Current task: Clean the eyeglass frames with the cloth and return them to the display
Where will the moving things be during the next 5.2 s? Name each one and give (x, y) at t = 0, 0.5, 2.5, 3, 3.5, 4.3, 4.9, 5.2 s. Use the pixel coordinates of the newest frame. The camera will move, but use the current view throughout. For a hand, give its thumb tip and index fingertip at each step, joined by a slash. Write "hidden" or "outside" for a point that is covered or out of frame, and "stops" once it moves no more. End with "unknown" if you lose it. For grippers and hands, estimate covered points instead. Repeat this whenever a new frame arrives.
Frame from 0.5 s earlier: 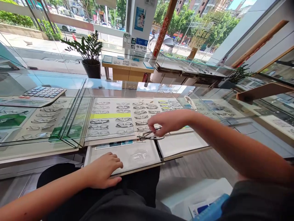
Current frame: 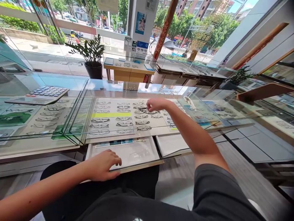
dark thin-rimmed eyeglasses, bunch of two: (147, 110) (150, 113) (153, 114) stops
black-rimmed eyeglasses, bunch of two: (155, 114) (155, 114) (155, 114) (154, 113) (150, 112) (137, 109) (148, 105) (149, 106)
left hand: (119, 174)/(120, 168) (119, 175)/(120, 170) (111, 178)/(118, 171) (112, 177)/(119, 168) (118, 173)/(121, 166) stops
right hand: (151, 111)/(150, 111) (154, 114)/(154, 114) (159, 118)/(157, 117) (156, 117)/(155, 118) unknown

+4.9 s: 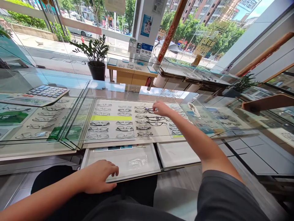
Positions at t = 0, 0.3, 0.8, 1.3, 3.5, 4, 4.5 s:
thin metal eyeglasses, bunch of two: (154, 110) (154, 110) (154, 110) (154, 110) (154, 110) (145, 117) (132, 126)
left hand: (114, 187)/(117, 179) (114, 187)/(117, 179) (114, 187)/(116, 180) (114, 187)/(116, 180) (106, 152)/(107, 137) (105, 155)/(108, 137) (108, 147)/(111, 135)

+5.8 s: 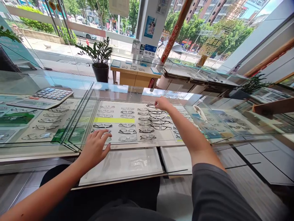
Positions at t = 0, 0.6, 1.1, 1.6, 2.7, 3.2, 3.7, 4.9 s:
dark round eyeglasses, bunch of two: (147, 134) (147, 134) (147, 134) hidden (145, 134) (144, 134) (133, 165) (132, 123)
right hand: (156, 106)/(155, 107) (155, 107)/(154, 107) (155, 107)/(153, 104) (130, 143)/(131, 144) (149, 137)/(146, 134) (148, 137)/(146, 136) (143, 166)/(140, 162) (137, 125)/(135, 122)

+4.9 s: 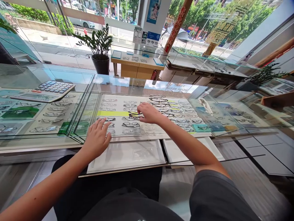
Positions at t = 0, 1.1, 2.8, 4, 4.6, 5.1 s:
black round eyeglasses, bunch of two: hidden hidden hidden (140, 123) (125, 156) (134, 104)

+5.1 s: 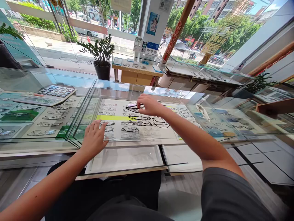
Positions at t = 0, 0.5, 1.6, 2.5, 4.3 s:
right hand: (140, 110)/(140, 110) (138, 109)/(138, 109) (139, 112)/(139, 111) (131, 119)/(130, 117) unknown

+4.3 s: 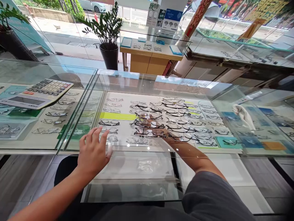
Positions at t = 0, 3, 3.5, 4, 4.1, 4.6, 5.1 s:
dark wire eyeglasses, bunch of two: hidden hidden hidden hidden (115, 132) (110, 180) (137, 91)
left hand: (108, 144)/(108, 131) (108, 144)/(108, 131) (109, 144)/(109, 131) (107, 148)/(110, 130) (104, 148)/(111, 131) (98, 136)/(105, 129) (104, 137)/(109, 132)

